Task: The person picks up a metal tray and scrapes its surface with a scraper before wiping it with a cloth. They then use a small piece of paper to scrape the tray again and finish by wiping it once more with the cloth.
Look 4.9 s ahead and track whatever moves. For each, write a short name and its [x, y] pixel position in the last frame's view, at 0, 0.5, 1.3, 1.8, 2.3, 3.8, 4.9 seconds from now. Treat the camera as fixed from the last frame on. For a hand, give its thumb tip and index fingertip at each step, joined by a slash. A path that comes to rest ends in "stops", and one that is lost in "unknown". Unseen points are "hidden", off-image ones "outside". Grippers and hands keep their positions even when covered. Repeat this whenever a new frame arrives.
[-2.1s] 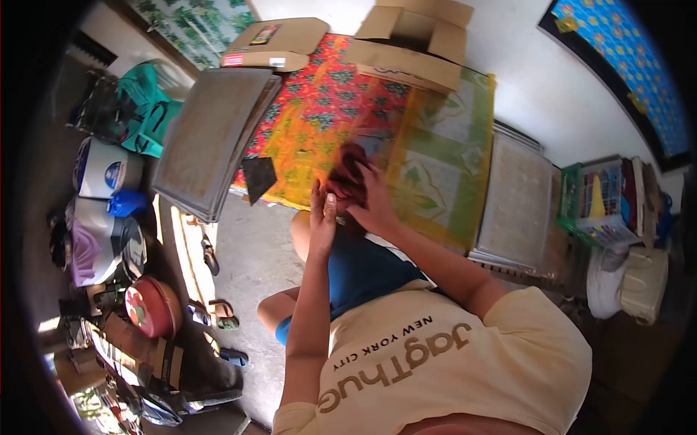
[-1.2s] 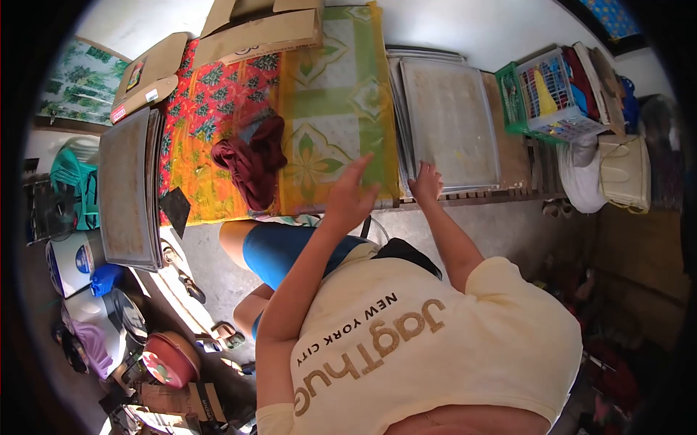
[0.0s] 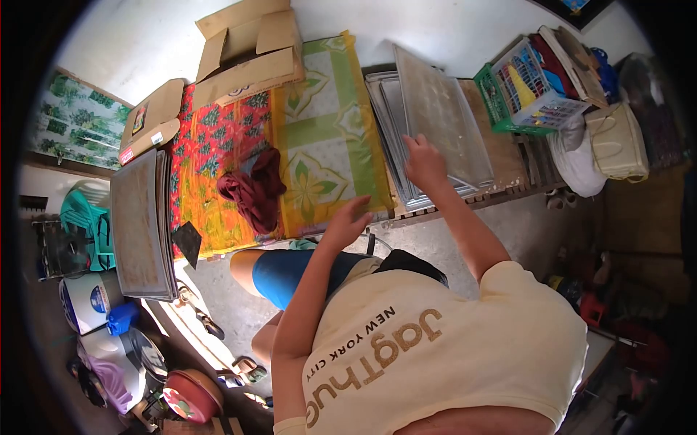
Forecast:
metal baking tray: [441, 122] [413, 105] [307, 172] [284, 181] [279, 188] [267, 197] [256, 209]
flat black scraper: [187, 241] [187, 241] [187, 241] [187, 241] [193, 237] [346, 119] [304, 159]
left hand: [372, 216]/[368, 197] [396, 174]/[388, 149] [221, 189]/[224, 182] [199, 230]/[199, 233] [194, 256]/[198, 258] [240, 272]/[223, 271] [256, 272]/[252, 264]
right hand: [411, 160]/[406, 137] [358, 137]/[356, 115] [412, 133]/[422, 127] [356, 135]/[363, 126] [340, 148]/[350, 133] [327, 121]/[348, 88] [296, 170]/[288, 144]

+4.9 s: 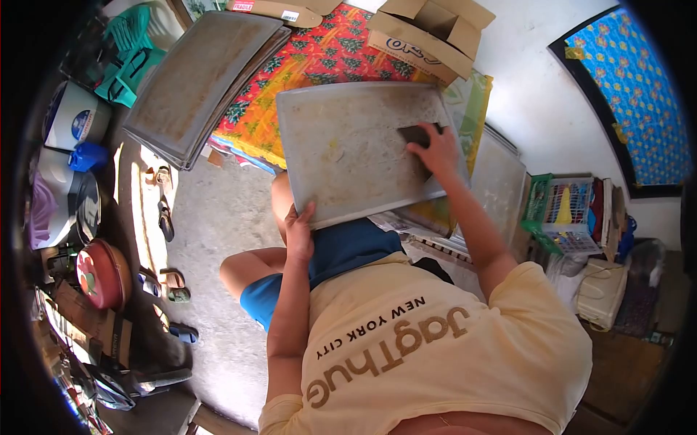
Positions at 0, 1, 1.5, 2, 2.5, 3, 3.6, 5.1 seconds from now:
flat black scraper: [418, 144] [424, 111] [398, 106] [386, 104] [419, 104] [396, 84] [343, 95] [357, 116]
right hand: [412, 147]/[421, 124] [417, 108]/[430, 93] [389, 106]/[396, 88] [373, 104]/[383, 86] [409, 99]/[421, 83] [385, 86]/[389, 70] [334, 103]/[338, 85] [346, 127]/[352, 109]

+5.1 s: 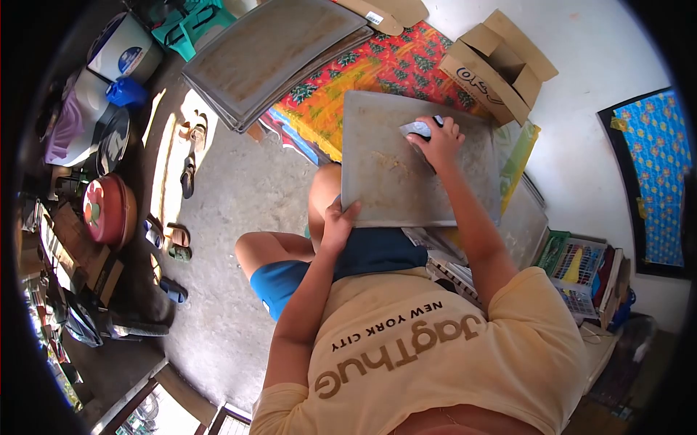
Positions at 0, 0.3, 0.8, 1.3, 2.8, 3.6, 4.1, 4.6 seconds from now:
flat black scraper: [419, 132] [413, 136] [415, 142] [411, 142] [444, 165] [437, 174] [463, 174] [446, 178]
right hand: [407, 139]/[417, 124] [405, 144]/[412, 128] [405, 150]/[411, 134] [402, 152]/[408, 136] [437, 170]/[447, 150] [430, 177]/[437, 158] [459, 172]/[473, 156] [441, 180]/[457, 159]

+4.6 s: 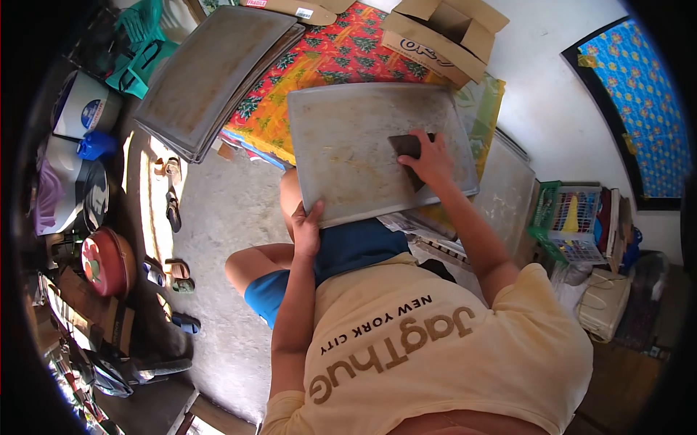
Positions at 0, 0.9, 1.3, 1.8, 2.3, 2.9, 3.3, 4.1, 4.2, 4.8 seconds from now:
flat black scraper: [408, 156] [477, 159] [466, 154] [465, 156] [438, 153] [461, 133] [445, 113] [358, 130] [362, 125] [323, 111]
right hand: [403, 160]/[415, 133] [470, 160]/[489, 145] [461, 157]/[477, 139] [452, 158]/[470, 141] [428, 156]/[445, 134] [452, 130]/[471, 120] [438, 110]/[455, 99] [359, 142]/[357, 120] [360, 132]/[360, 110] [323, 119]/[317, 100]

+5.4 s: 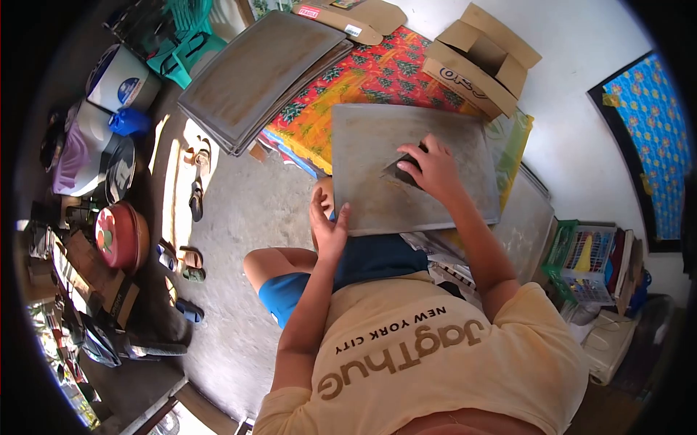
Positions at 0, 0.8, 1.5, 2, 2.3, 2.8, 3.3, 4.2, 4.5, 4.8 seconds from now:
flat black scraper: [405, 170] [355, 163] [344, 168] [339, 167] [345, 169] [342, 164] [346, 163] [351, 166] [349, 159] [355, 165]
left hand: [348, 204]/[329, 190] [346, 174]/[346, 170] [335, 179]/[335, 180] [332, 182]/[332, 184] [333, 178]/[332, 180] [334, 178]/[332, 181] [336, 177]/[332, 179] [339, 176]/[335, 173] stops
right hand: [402, 167]/[402, 152] [429, 179]/[441, 160] unknown

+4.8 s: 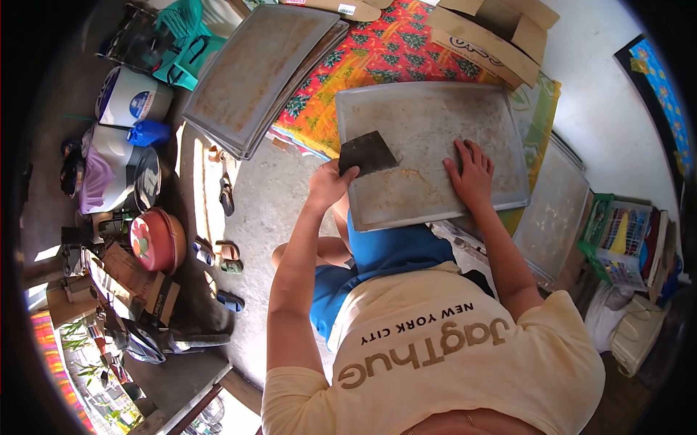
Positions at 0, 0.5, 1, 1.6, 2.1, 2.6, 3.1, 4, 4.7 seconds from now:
flat black scraper: [367, 154] [366, 145] [367, 142] [372, 141] [385, 154] [380, 160] [370, 160] [352, 156] [347, 156]
left hand: [354, 168]/[348, 164] [358, 162]/[349, 157] [359, 159]/[350, 159] [363, 157]/[352, 158] [372, 165]/[362, 162] [371, 177]/[363, 175] [363, 181]/[357, 178] [341, 170]/[337, 171] [339, 175]/[334, 176]

